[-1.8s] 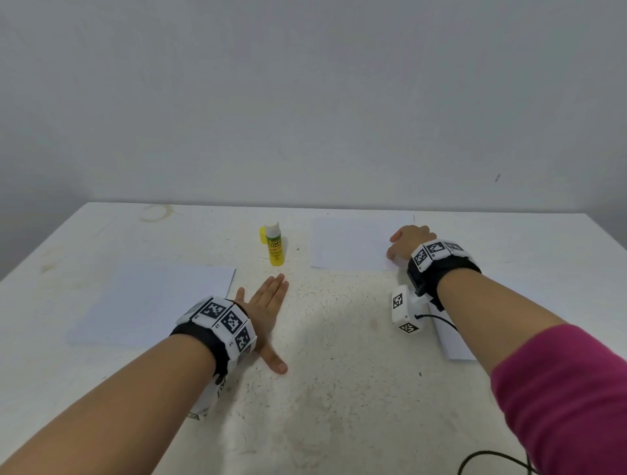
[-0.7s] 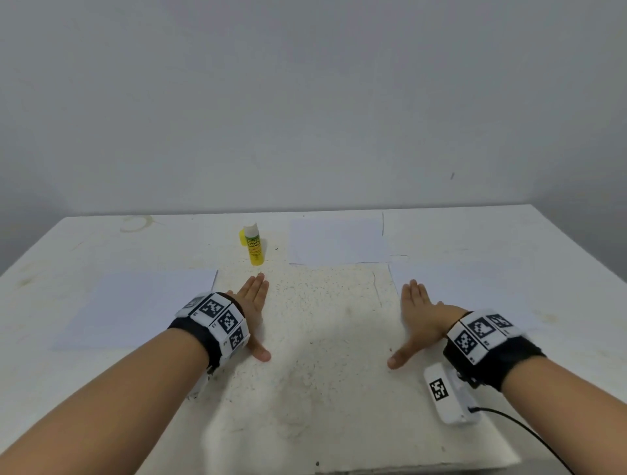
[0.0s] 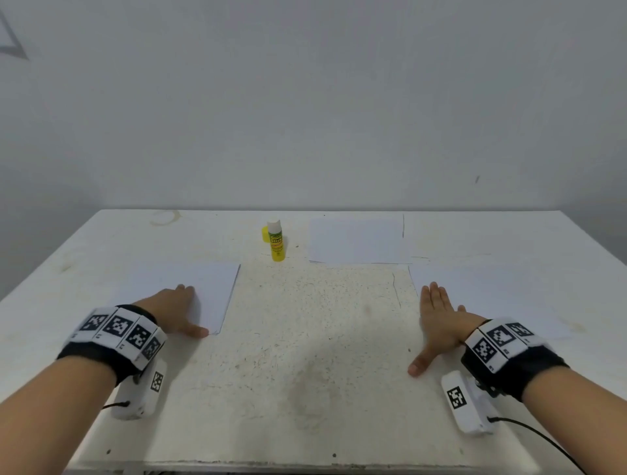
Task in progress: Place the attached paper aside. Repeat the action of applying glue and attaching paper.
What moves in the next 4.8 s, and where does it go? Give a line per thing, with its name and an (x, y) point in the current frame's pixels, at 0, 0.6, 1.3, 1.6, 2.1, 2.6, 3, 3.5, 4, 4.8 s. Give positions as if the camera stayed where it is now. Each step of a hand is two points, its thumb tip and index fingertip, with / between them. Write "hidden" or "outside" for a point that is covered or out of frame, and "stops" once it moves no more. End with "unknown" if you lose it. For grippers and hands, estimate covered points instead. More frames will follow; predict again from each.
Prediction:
yellow glue stick: (276, 242) (276, 242) (276, 242) (276, 242) (276, 242) (276, 242) (330, 238) (362, 255) (368, 275) (382, 248)
white paper sheet: (171, 292) (172, 297) (304, 314) (325, 321) (325, 321) (329, 327) (326, 319) (323, 328) (325, 329) (322, 342)
left hand: (211, 328)/(189, 287) (187, 301)/(187, 279) (323, 323)/(321, 321) (340, 336)/(330, 330) (312, 333)/(340, 305) (308, 333)/(330, 307) (316, 335)/(339, 299) (326, 346)/(337, 295) (327, 347)/(342, 291) (325, 347)/(332, 292)
right hand: (402, 373)/(431, 287) (404, 373)/(425, 287) (400, 368)/(426, 285) (397, 300)/(424, 285) (361, 256)/(371, 256) (269, 243)/(278, 233) (317, 235)/(314, 233) (361, 264)/(360, 247) (366, 282)/(361, 271) (379, 260)/(379, 241)

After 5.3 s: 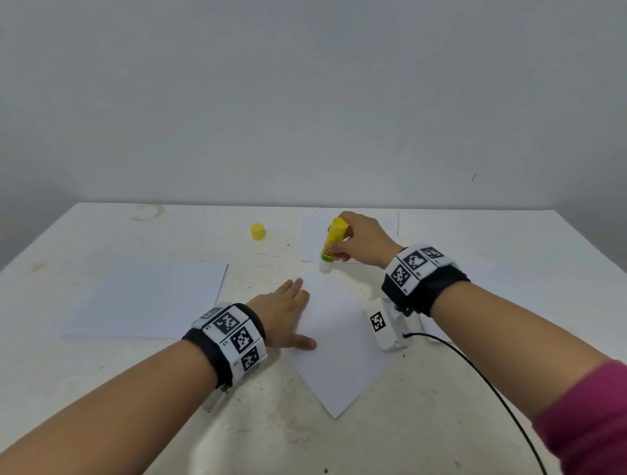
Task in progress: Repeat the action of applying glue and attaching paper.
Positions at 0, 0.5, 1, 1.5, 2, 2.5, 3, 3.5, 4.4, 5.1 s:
yellow glue stick: (332, 244) (338, 270) (386, 307) (382, 253) (349, 254) (363, 278) (384, 295) (363, 252) (346, 286) (394, 306)
white paper sheet: (333, 338) (338, 337) (338, 337) (321, 321) (318, 321) (312, 319) (314, 321) (316, 340) (325, 332) (323, 334)
left hand: (316, 344)/(306, 289) (317, 343)/(305, 290) (312, 337)/(317, 288) (318, 346)/(315, 291) (319, 341)/(326, 294) (318, 342)/(327, 295) (310, 328)/(325, 295) (310, 315)/(315, 289) (296, 311)/(304, 278) (265, 307)/(294, 282)
right hand: (328, 247)/(334, 234) (335, 278)/(333, 263) (385, 314)/(376, 301) (376, 257)/(380, 244) (343, 259)/(350, 248) (356, 286)/(361, 272) (378, 304)/(383, 294) (355, 253)/(365, 245) (343, 294)/(339, 278) (393, 317)/(385, 302)

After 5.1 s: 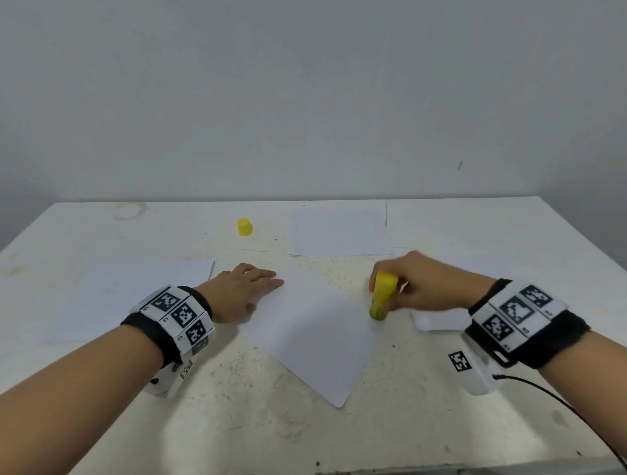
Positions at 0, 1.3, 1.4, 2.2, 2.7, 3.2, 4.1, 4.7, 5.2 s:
yellow glue stick: (382, 297) (246, 233) stops
white paper sheet: (312, 328) (315, 303) (315, 303) (315, 303) (315, 303) (315, 303) (315, 303) hidden hidden
white paper sheet: hidden (463, 276) (463, 276) (470, 290) (453, 229) (297, 279) (304, 298) (310, 306) (311, 306)
left hand: (254, 303)/(282, 276) (264, 336)/(259, 280) (265, 340)/(259, 279) (268, 347)/(259, 280) (270, 347)/(258, 279) (269, 347)/(258, 280) (271, 344)/(260, 279) (265, 342)/(250, 277) (267, 347)/(243, 277)
right hand: (382, 307)/(373, 293) (244, 243)/(260, 219) (258, 239)/(269, 221) (421, 313)/(438, 267) (475, 257)/(464, 244) (298, 303)/(305, 285) (277, 312)/(299, 284) (274, 322)/(281, 299) (257, 325)/(283, 300)

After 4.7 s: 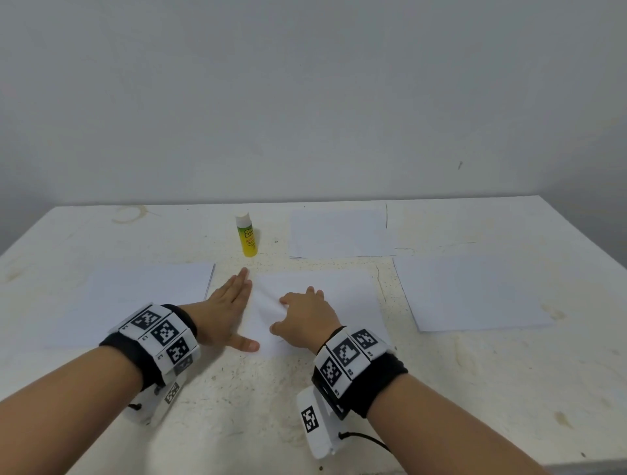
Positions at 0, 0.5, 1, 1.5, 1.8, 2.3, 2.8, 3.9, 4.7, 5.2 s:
left hand: (267, 346)/(250, 280) (268, 350)/(244, 280) (251, 356)/(246, 277) (259, 338)/(245, 277) (257, 342)/(246, 278) (256, 344)/(246, 279) (256, 344)/(246, 279) (267, 335)/(260, 272) (258, 351)/(256, 267) (253, 345)/(271, 292)
right hand: (275, 325)/(282, 302) (258, 328)/(284, 303) (264, 352)/(286, 299) (271, 320)/(285, 301) (269, 320)/(285, 305) (263, 327)/(284, 302) (258, 333)/(285, 301) (283, 329)/(286, 294) (280, 331)/(293, 295) (269, 348)/(292, 301)

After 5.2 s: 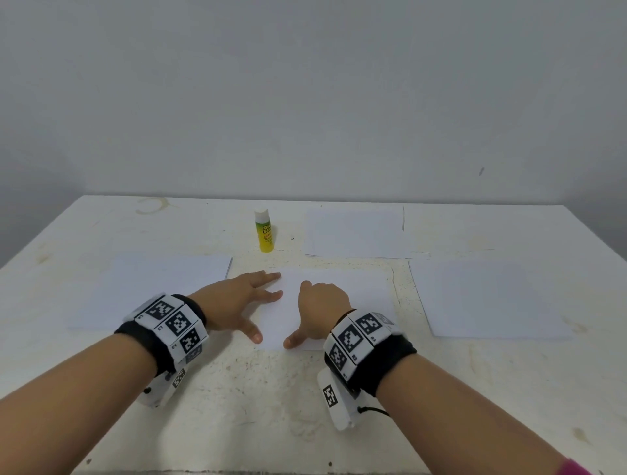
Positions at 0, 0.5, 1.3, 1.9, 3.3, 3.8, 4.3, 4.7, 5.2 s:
left hand: (266, 339)/(286, 288) (284, 323)/(285, 291) (274, 333)/(272, 271) (275, 334)/(274, 273) (286, 327)/(275, 278) (276, 340)/(273, 272) stops
right hand: (282, 342)/(307, 298) (276, 347)/(305, 301) (292, 334)/(297, 288) (289, 330)/(300, 287) (296, 330)/(296, 299) (287, 330)/(288, 274) (349, 320)/(359, 270) (278, 322)/(304, 279) (346, 347)/(362, 272)

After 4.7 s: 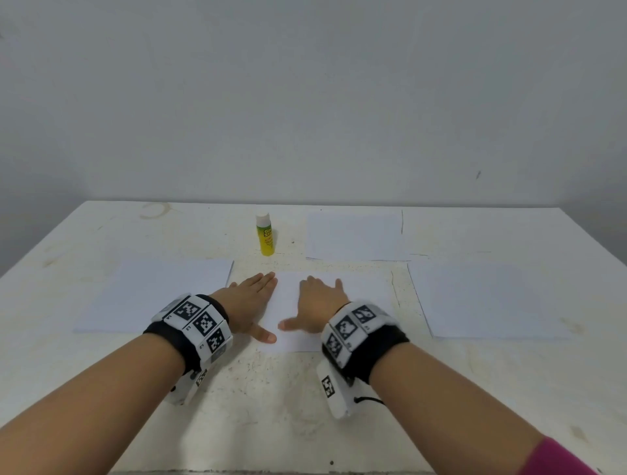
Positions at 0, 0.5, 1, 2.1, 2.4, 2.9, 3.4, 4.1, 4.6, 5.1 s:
left hand: (276, 343)/(274, 276) (276, 343)/(273, 277) (276, 344)/(272, 278) (276, 345)/(271, 279) (282, 343)/(271, 277) (283, 344)/(273, 276) (276, 336)/(273, 276) (311, 336)/(299, 272) (281, 343)/(279, 271) (282, 310)/(279, 271)
right hand: (279, 323)/(304, 281) (346, 348)/(362, 274) (324, 398)/(317, 337) (376, 305)/(381, 288) (387, 340)/(374, 272) (351, 327)/(377, 296) (379, 349)/(357, 271) stops

